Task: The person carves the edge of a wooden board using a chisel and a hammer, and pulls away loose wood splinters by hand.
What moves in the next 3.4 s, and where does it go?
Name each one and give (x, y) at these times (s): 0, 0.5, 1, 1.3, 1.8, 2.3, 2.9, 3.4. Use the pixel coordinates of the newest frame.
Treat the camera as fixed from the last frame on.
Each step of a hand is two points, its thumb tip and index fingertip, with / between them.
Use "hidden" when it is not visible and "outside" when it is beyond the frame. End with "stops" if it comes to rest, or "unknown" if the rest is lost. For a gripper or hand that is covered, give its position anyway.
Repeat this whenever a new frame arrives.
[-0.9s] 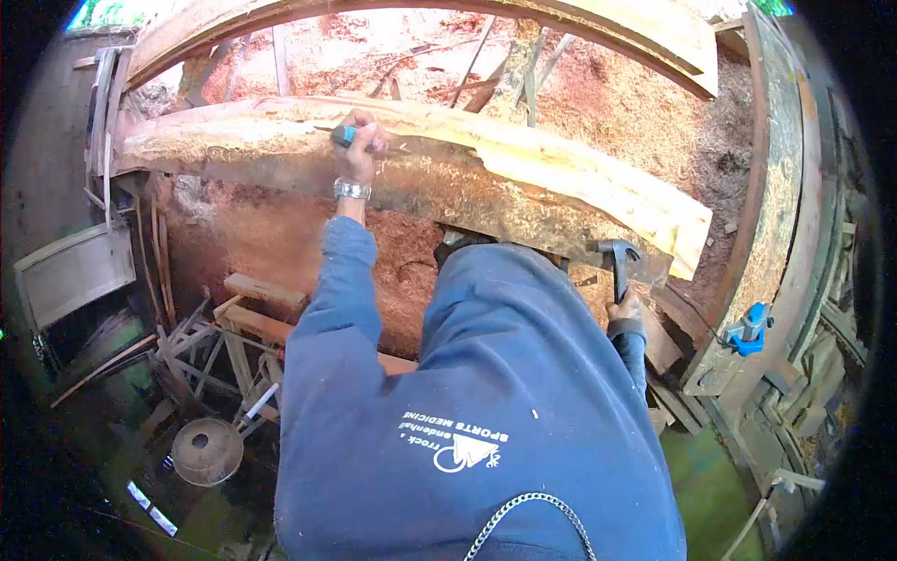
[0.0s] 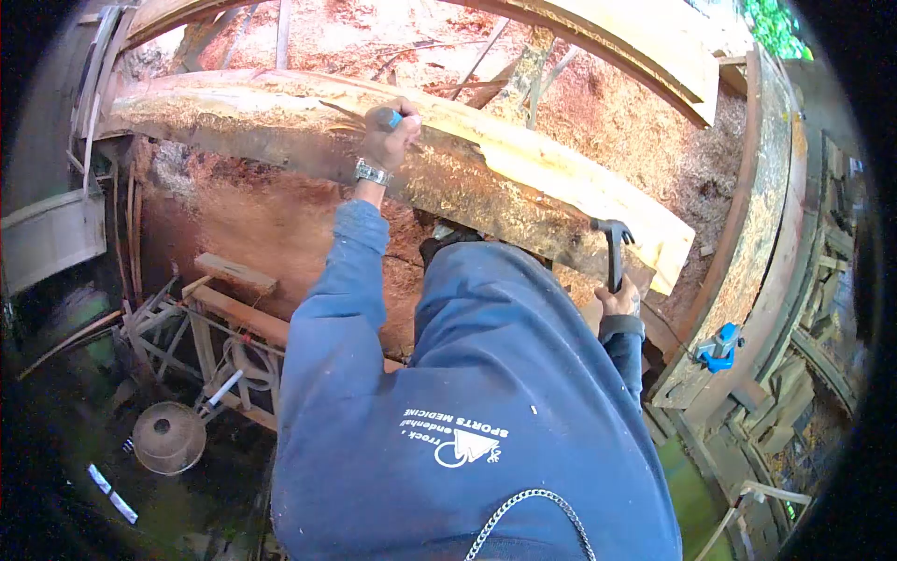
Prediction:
chisel with blue handle: (397, 123) (404, 127) (403, 135) (411, 138) (410, 143) (455, 74) (390, 122) (404, 124)
black claw hammer: (614, 252) (753, 93) (633, 6) (453, 143) (452, 133) (588, 192) (577, 257) (577, 254)
left hand: (417, 119)/(415, 126) (429, 132)/(425, 134) (427, 138)/(421, 139) (424, 128)/(421, 128) (440, 142)/(430, 137) (464, 84)/(456, 96) (400, 102)/(396, 113) (362, 92)/(368, 120)
right hand: (597, 289)/(611, 282) (576, 118)/(621, 88) (542, 93)/(542, 48) (490, 170)/(484, 150) (502, 173)/(500, 160) (579, 231)/(589, 224) (571, 289)/(582, 279) (578, 292)/(587, 272)

